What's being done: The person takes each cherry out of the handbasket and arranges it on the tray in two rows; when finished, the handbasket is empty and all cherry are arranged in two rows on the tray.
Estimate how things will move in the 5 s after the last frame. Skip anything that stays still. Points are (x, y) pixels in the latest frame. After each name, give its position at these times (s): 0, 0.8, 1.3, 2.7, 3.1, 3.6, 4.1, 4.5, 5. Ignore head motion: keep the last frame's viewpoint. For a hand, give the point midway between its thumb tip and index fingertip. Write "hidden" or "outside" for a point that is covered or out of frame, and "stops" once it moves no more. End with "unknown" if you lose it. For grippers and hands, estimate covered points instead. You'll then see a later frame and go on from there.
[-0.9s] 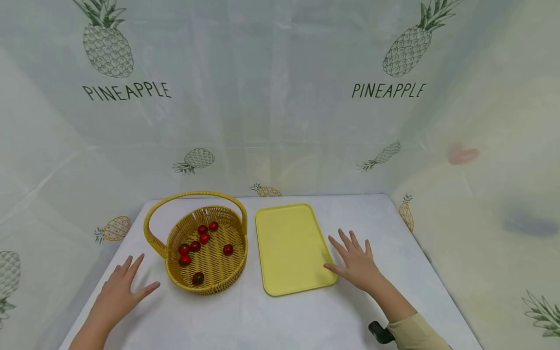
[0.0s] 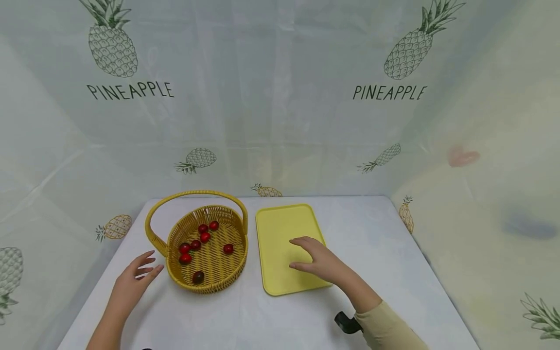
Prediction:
red cherry: (228, 249) (228, 249) (228, 249) hidden hidden (219, 252) (222, 250) (231, 249) (248, 247)
left hand: (154, 262) (157, 255) (161, 248) (166, 250) (165, 249) (166, 249) (165, 250) stops
right hand: (291, 256) (249, 257) (228, 255) (220, 252) (218, 257) (217, 258) (218, 256) (229, 257) (246, 254)

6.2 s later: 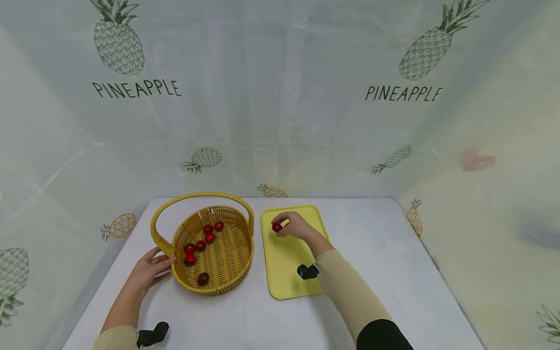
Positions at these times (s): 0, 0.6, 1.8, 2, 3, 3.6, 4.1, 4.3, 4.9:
right hand: (275, 231) (271, 225) (268, 226) (267, 227) (269, 231) (264, 243) (252, 257) (244, 261) (219, 268)

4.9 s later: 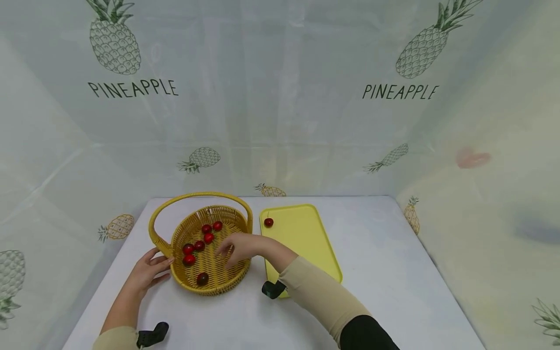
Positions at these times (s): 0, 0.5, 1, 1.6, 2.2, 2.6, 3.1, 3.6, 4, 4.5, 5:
dark red cherry: (202, 279) (202, 279) (202, 279) (202, 279) (200, 280) (203, 276) (213, 270) (226, 264) (242, 261) (260, 256) (273, 248)
right hand: (218, 268) (207, 272) (201, 277) (197, 285) (198, 288) (202, 283) (210, 276) (224, 270) (241, 266) (260, 261) (272, 253)

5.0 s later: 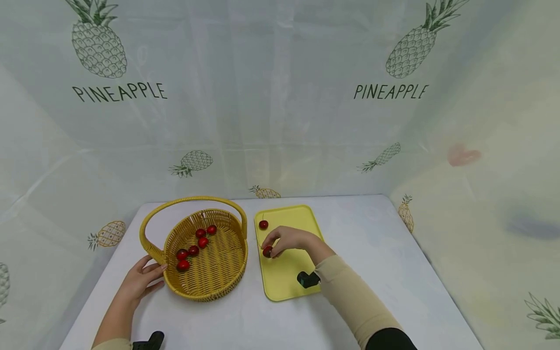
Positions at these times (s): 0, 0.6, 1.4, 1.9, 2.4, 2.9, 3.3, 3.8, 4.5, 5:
dark red cherry: (268, 251) (277, 237) (277, 223) stops
right hand: (267, 257) (277, 242) (276, 227) (275, 226) (275, 225) (277, 224) (278, 224) (271, 233) (243, 252) (220, 263)

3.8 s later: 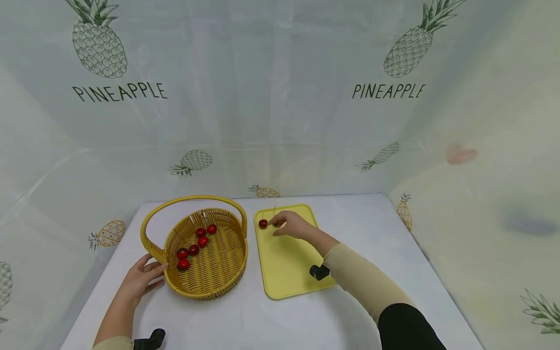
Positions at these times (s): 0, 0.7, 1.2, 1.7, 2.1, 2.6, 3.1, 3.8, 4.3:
right hand: (270, 232) (243, 250) (220, 261) (201, 265) (189, 264) (183, 267) (179, 274) (179, 278) (188, 271)

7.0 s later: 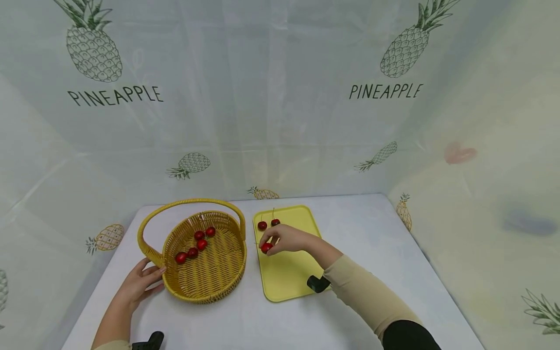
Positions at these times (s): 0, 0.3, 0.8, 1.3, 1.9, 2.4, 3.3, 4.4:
bright red cherry: (267, 248) (274, 244) (282, 235) (288, 227) (291, 220) stops
right hand: (264, 255) (271, 251) (280, 240) (287, 230) (289, 223) stops

